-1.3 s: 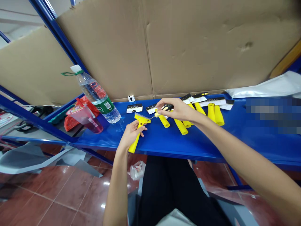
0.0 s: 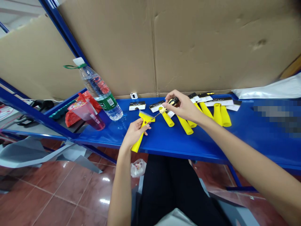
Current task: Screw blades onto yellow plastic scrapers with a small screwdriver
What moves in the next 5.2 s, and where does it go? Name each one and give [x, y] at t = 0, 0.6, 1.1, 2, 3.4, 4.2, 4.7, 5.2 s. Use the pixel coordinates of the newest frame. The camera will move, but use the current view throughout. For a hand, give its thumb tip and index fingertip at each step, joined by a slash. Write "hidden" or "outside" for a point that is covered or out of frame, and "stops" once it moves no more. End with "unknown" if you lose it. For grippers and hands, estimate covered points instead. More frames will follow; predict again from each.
small yellow and black screwdriver: [165, 109] [164, 109] [164, 108] [164, 108] [152, 106] [151, 105] [148, 109] [144, 112]
left hand: [152, 125]/[150, 121] [151, 124]/[150, 121] [151, 124]/[150, 119] [150, 124]/[147, 119] [148, 123]/[144, 119] [146, 122]/[143, 119] stops
right hand: [164, 106]/[166, 101] [163, 107]/[161, 95] [162, 108]/[162, 98] [162, 108]/[163, 99] [150, 101]/[154, 102] [147, 102]/[151, 102] [146, 106]/[148, 105] [144, 110]/[144, 110]

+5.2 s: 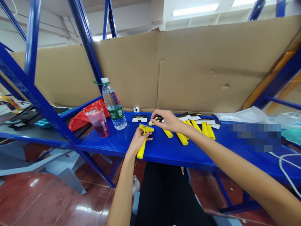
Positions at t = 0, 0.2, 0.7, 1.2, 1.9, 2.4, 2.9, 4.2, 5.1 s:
small yellow and black screwdriver: [153, 122] [153, 122] [151, 116] [150, 115] [152, 115] [150, 113] [150, 114] [151, 113] [160, 103]
right hand: [153, 121]/[153, 120] [152, 120]/[152, 120] [152, 117]/[151, 116] [148, 113]/[147, 111] [149, 115]/[149, 111] [149, 114]/[146, 109] [148, 112]/[145, 110] [149, 113]/[146, 109] [159, 101]/[160, 101]

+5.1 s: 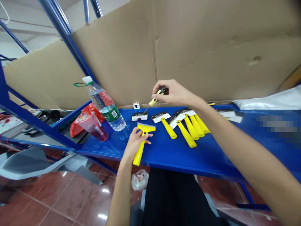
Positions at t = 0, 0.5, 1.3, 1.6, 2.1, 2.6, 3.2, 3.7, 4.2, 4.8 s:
small yellow and black screwdriver: [155, 100] [175, 110] [176, 111] [176, 109] [155, 111] [155, 116] [159, 114] [163, 112] [172, 104] [178, 99]
yellow plastic scraper: [142, 143] [133, 138] [137, 133] [126, 137] [125, 137] [121, 137] [122, 133] [123, 135] [126, 136] [129, 138]
yellow plastic scraper: [167, 127] [167, 127] [167, 127] [167, 127] [167, 127] [167, 127] [168, 132] [169, 126] [166, 111] [168, 104]
black and white card sleeve: [161, 117] [161, 117] [161, 117] [161, 117] hidden hidden [158, 119] [159, 118] [160, 97] [162, 95]
small yellow clamp plate: [147, 127] [140, 126] [145, 127] [132, 123] [139, 127] stops
left hand: [150, 133]/[144, 129] [142, 131]/[143, 125] [142, 131]/[140, 122] [133, 125]/[130, 126] [134, 128]/[133, 128] [128, 126]/[125, 126] [125, 123]/[121, 121] [130, 126]/[126, 123] [142, 117]/[138, 113] [160, 99]/[156, 95]
right hand: [154, 98]/[155, 97] [177, 106]/[181, 107] [178, 106]/[180, 107] [177, 106]/[180, 107] [150, 115]/[154, 119] [153, 119]/[156, 117] [160, 124]/[160, 117] [165, 124]/[164, 115] [160, 107]/[166, 105] [162, 103]/[172, 98]

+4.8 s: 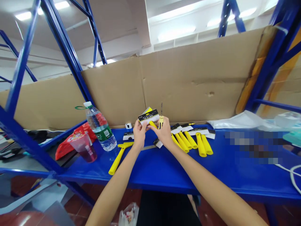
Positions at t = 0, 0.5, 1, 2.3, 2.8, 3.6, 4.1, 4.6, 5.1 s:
small yellow and black screwdriver: [161, 121] [157, 125] [159, 124] [160, 121] [161, 120] [166, 120] [145, 121] [164, 118] [162, 122]
yellow plastic scraper: [153, 124] [145, 130] [147, 127] [136, 129] [125, 130] [119, 131] [120, 125] [142, 135] [144, 136]
black and white card sleeve: [149, 117] [139, 116] [141, 119] [145, 127] [146, 133] [152, 123] [143, 128] [127, 138] [127, 138]
left hand: [147, 121]/[144, 117] [140, 121]/[138, 121] [132, 121]/[137, 122] [139, 123]/[139, 124] [127, 120]/[131, 122] [134, 124]/[135, 116] [132, 122]/[134, 119] [145, 123]/[144, 124] [145, 124]/[144, 124]
right hand: [149, 124]/[158, 120] [145, 132]/[154, 129] [147, 130]/[155, 128] [152, 124]/[158, 124] [152, 124]/[154, 123] [159, 124]/[161, 120] [140, 124]/[144, 125] [165, 120]/[167, 117] [162, 123]/[164, 122]

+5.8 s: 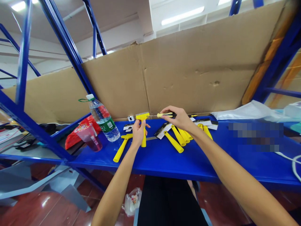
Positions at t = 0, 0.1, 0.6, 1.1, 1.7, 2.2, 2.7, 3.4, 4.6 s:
small yellow and black screwdriver: [161, 116] [160, 118] [150, 124] [147, 125] [147, 126] [145, 126] stops
yellow plastic scraper: [143, 128] [141, 132] [141, 151] [141, 153] stops
left hand: [146, 119]/[145, 121] [144, 122]/[143, 123] [145, 137]/[146, 138] [143, 137]/[144, 139] [141, 137]/[142, 139] [141, 139]/[143, 138] [140, 138]/[141, 140] stops
right hand: [162, 116]/[162, 115] [160, 121]/[160, 116] [147, 129]/[149, 124] [144, 123]/[146, 122] [144, 124]/[146, 120] [143, 123]/[142, 120] [142, 123]/[143, 121] [140, 124]/[143, 122] [139, 123]/[144, 123]

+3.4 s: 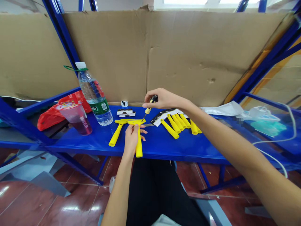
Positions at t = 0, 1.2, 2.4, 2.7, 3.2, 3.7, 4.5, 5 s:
small yellow and black screwdriver: [149, 109] [148, 108] [141, 110] [141, 111] [141, 111] [142, 110] stops
right hand: [145, 107]/[147, 105] [145, 106]/[148, 106] [138, 108]/[142, 107] [139, 107]/[142, 107] [139, 109]/[143, 109] [139, 110]/[139, 106] [139, 107]/[141, 105] [138, 109]/[139, 106]

